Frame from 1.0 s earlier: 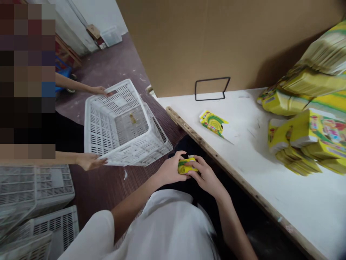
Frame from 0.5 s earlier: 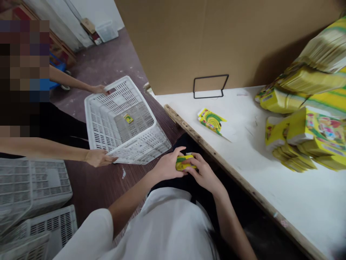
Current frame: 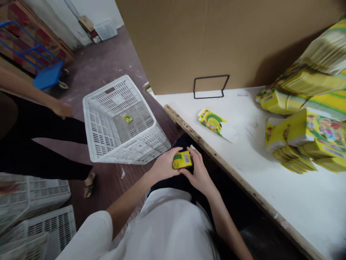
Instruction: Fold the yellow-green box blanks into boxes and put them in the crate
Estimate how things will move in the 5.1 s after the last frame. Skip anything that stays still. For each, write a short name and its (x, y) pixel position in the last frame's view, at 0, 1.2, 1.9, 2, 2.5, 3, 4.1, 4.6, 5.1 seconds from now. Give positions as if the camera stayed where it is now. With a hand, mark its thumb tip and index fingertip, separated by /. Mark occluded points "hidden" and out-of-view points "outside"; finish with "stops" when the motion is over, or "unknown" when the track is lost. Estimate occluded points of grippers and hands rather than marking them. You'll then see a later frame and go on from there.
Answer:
yellow-green folded box: (182, 160) (142, 120) stops
yellow-green box blank: (212, 119) (214, 119) (219, 109) (212, 119) (171, 163) (172, 156) (193, 158) (201, 166) (194, 153)
left hand: (180, 166)/(181, 148) (189, 180)/(192, 170) (196, 183)/(197, 167) (196, 182)/(193, 158) (165, 158)/(177, 151) (165, 150)/(178, 151) (192, 176)/(194, 147) (197, 173)/(200, 158) (191, 159)/(192, 145)
right hand: (183, 167)/(187, 149) (220, 130)/(222, 126) (219, 126)/(224, 125) (211, 134)/(216, 133) (175, 172)/(180, 170) (174, 173)/(181, 169) (192, 164)/(184, 158) (198, 159)/(196, 145) (196, 160)/(189, 147)

